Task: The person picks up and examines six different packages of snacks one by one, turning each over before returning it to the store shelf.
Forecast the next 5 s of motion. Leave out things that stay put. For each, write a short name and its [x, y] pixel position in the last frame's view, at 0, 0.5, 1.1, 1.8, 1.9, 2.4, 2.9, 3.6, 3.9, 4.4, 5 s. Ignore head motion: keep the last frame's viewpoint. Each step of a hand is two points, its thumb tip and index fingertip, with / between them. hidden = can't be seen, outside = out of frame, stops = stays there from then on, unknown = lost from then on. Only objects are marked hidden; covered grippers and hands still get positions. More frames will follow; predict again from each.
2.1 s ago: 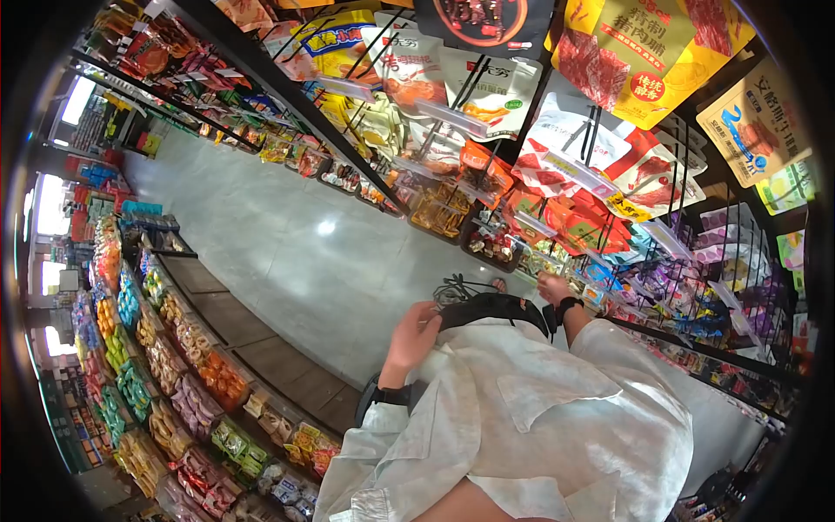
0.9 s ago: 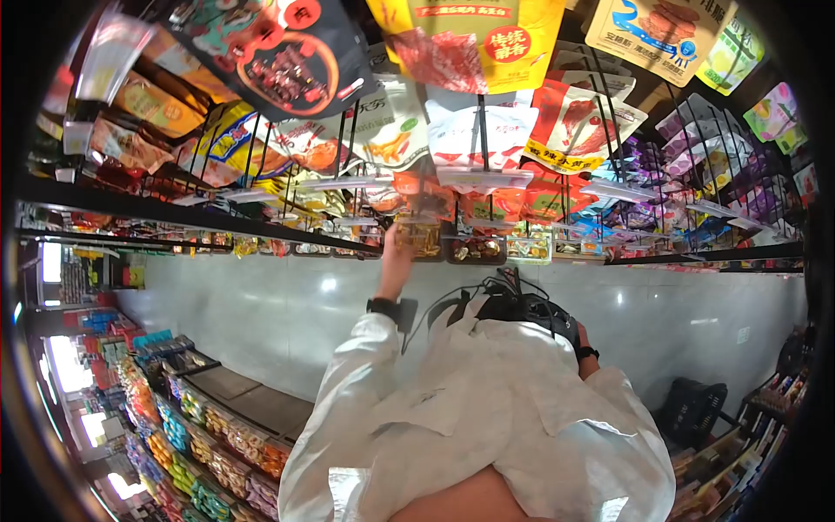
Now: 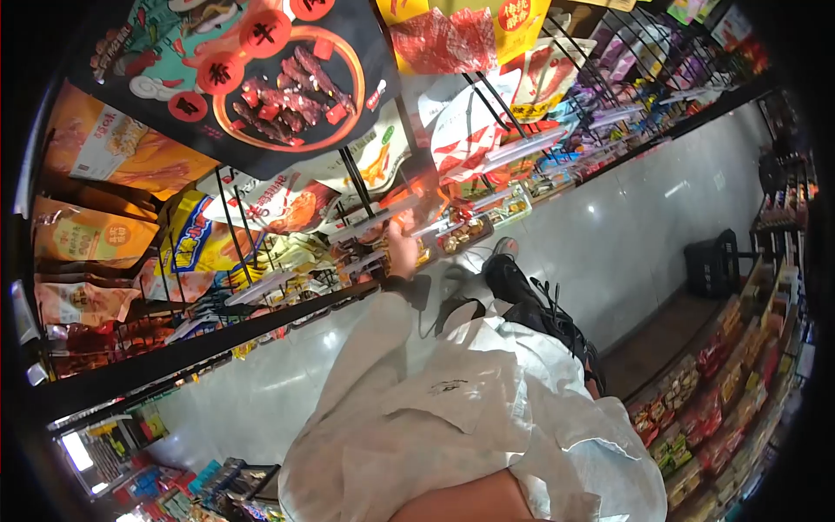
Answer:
orange meat snack packet: [417, 209] [419, 210] [420, 214] [436, 243] [435, 244] [444, 247] [445, 284] [452, 271] [450, 269] [452, 271] [553, 319]
left hand: [410, 218]/[411, 211] [412, 228]/[408, 222] [411, 230]/[410, 226] [415, 252]/[417, 245] [414, 253]/[417, 246] [419, 252]/[421, 246] [422, 282]/[423, 279] [427, 271]/[390, 243] [429, 263]/[400, 233] [430, 268]/[399, 240] [520, 323]/[522, 325]
right hand: [575, 352]/[572, 353] [569, 375]/[567, 376] [580, 376]/[575, 378] [571, 379]/[563, 381] [571, 379]/[564, 382] [568, 367]/[561, 368] [571, 377]/[567, 378] [577, 329]/[575, 327] [572, 329]/[571, 328] [583, 317]/[580, 315] [609, 326]/[608, 303]

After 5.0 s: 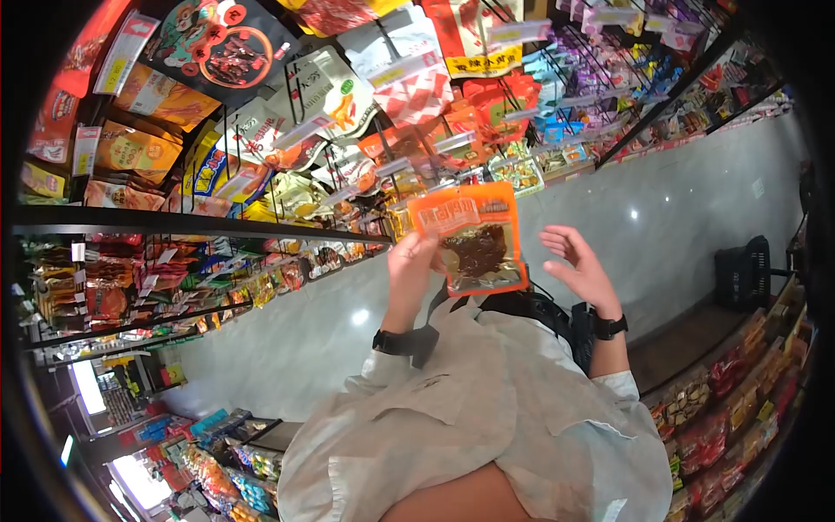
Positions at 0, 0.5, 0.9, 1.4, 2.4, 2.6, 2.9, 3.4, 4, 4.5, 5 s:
orange meat snack packet: [472, 239] [519, 280] [478, 297] [349, 340] [411, 192] [429, 190] [411, 180] [402, 176] stops
left hand: [432, 235]/[441, 241] [505, 293]/[507, 292] [462, 315]/[462, 308] [351, 347]/[352, 331] [344, 287]/[340, 277] [355, 269]/[353, 261] [354, 265]/[351, 259] [356, 261]/[353, 255] [361, 261]/[357, 255] [362, 260]/[358, 253] [345, 203]/[342, 189]
right hand: [548, 260]/[547, 234] [547, 301]/[537, 285] [503, 315]/[495, 300] [364, 365]/[358, 341] [425, 189]/[424, 186] [435, 185]/[436, 183] [415, 174]/[415, 172] [407, 168]/[406, 167] [407, 168]/[404, 168] [401, 161]/[400, 164] [401, 158]/[400, 164]

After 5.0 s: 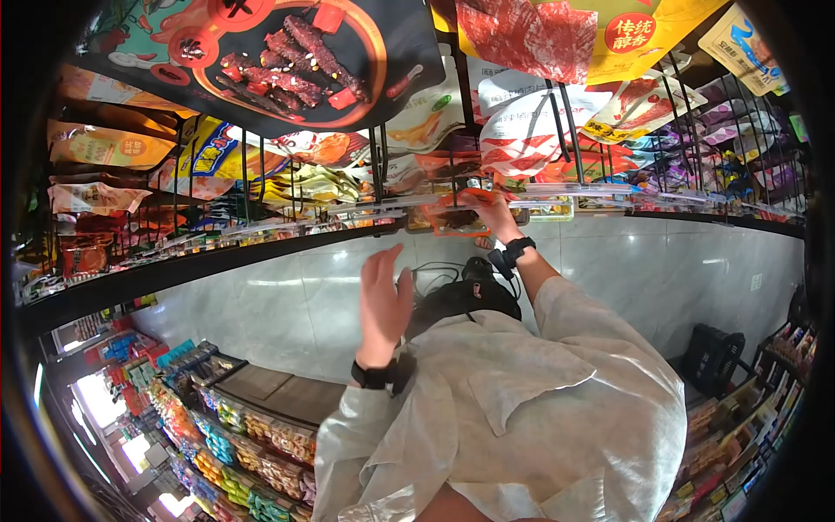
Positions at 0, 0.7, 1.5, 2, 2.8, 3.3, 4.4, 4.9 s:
orange meat snack packet: [457, 213] [463, 208] [459, 197] [454, 190] [432, 179] stops
left hand: [405, 271]/[404, 250] [438, 192]/[437, 209] [449, 198]/[447, 191] [447, 180]/[445, 181] [428, 209]/[425, 199] [333, 313]/[337, 310] [340, 389]/[345, 385] [314, 376]/[319, 374]
right hand: [466, 194]/[462, 197] [467, 197]/[473, 189] [467, 199]/[470, 189] [464, 187]/[465, 179] [523, 258]/[522, 260] [506, 275]/[505, 277] [327, 271]/[330, 264] [290, 203]/[306, 194]

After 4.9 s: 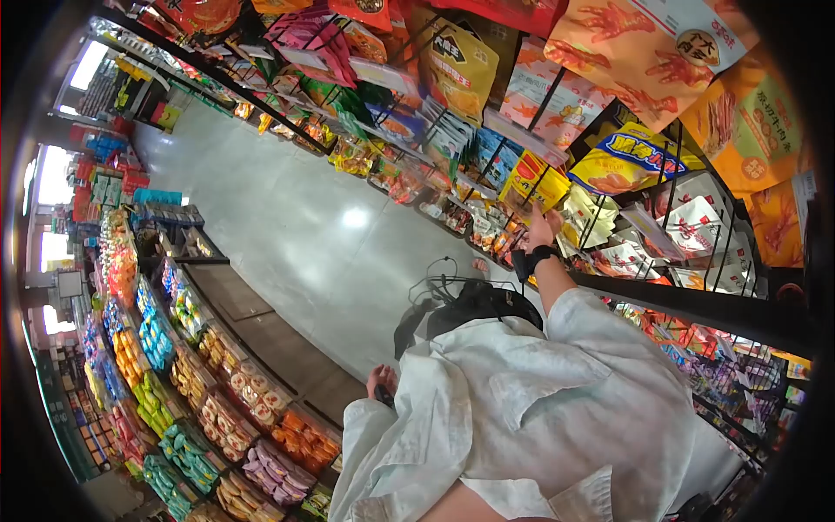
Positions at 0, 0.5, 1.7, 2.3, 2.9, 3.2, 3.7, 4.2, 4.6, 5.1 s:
yellow spicy strip packet: [534, 187] [535, 194] [497, 338] [537, 402] [536, 423] [500, 402] [417, 347] [446, 356] [527, 367] [578, 393]
left hand: [377, 365]/[381, 364] [343, 321]/[350, 322] [444, 338]/[451, 316] [495, 413]/[502, 400] [504, 428]/[512, 418] [474, 408]/[484, 399] [410, 359]/[420, 356] [432, 360]/[444, 355] [478, 393]/[492, 372] [521, 439]/[550, 405]
right hand: [532, 203]/[548, 209] [528, 222]/[532, 224] [527, 356]/[537, 331] [537, 412]/[541, 393] [543, 422]/[544, 406] [513, 400]/[515, 387] [441, 361]/[446, 344] [456, 369]/[473, 348] [512, 377]/[537, 350] [567, 379]/[547, 365]

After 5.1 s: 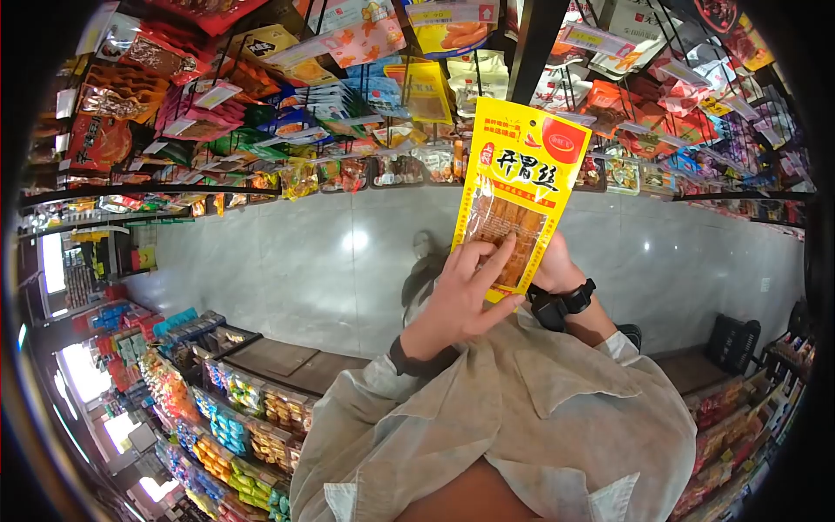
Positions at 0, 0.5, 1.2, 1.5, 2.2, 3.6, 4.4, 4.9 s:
yellow spicy strip packet: [518, 200] [428, 179] [418, 148] [423, 137] [419, 115] [424, 91] stops
green and white gluten snack packet: [343, 111] [343, 111] [343, 111] [343, 111] [343, 111] [343, 111] [343, 111] [326, 114]
left hand: [515, 301]/[512, 240] [391, 240]/[393, 209] [327, 237]/[323, 216] [328, 227]/[322, 210] [340, 211]/[334, 198] [323, 259]/[321, 245] [314, 148]/[313, 137] [316, 131]/[300, 114]
right hand: [530, 211]/[495, 209] [414, 227]/[432, 166] [415, 152]/[417, 146] [421, 131]/[424, 129] [417, 111]/[419, 112] [492, 249]/[493, 248] [491, 215]/[493, 215] [477, 267]/[474, 265]

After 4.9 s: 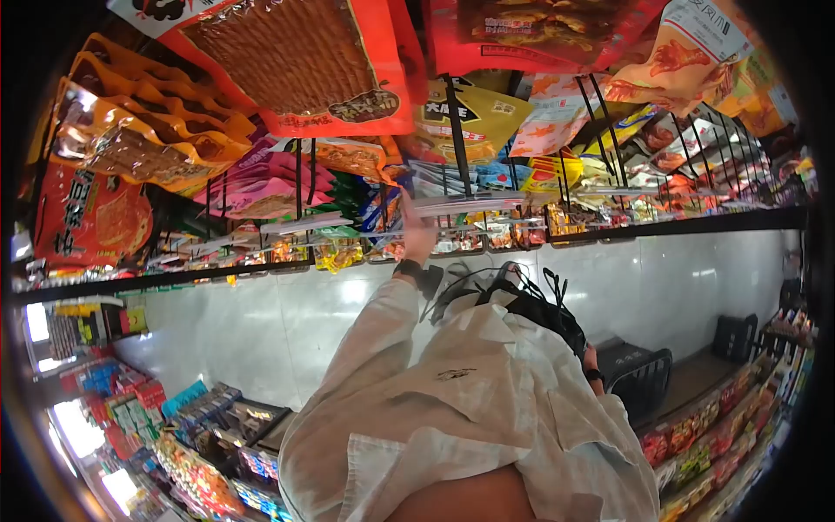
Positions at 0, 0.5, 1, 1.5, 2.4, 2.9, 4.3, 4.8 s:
green and white gluten snack packet: [434, 193] [448, 204] [453, 254] [464, 318] [440, 398] [443, 431] [511, 434] [478, 366]
left hand: [429, 215]/[407, 192] [437, 223]/[430, 211] [443, 261]/[444, 252] [451, 330]/[451, 318] [427, 437]/[430, 422] [419, 456]/[425, 443] [497, 456]/[496, 442] [397, 422]/[392, 404]
right hand: [580, 339]/[575, 337] [555, 378]/[549, 377] [562, 372]/[556, 371] [582, 353]/[579, 349] [460, 434]/[457, 419] [454, 450]/[452, 438] [533, 445]/[531, 432] [493, 384]/[490, 376]

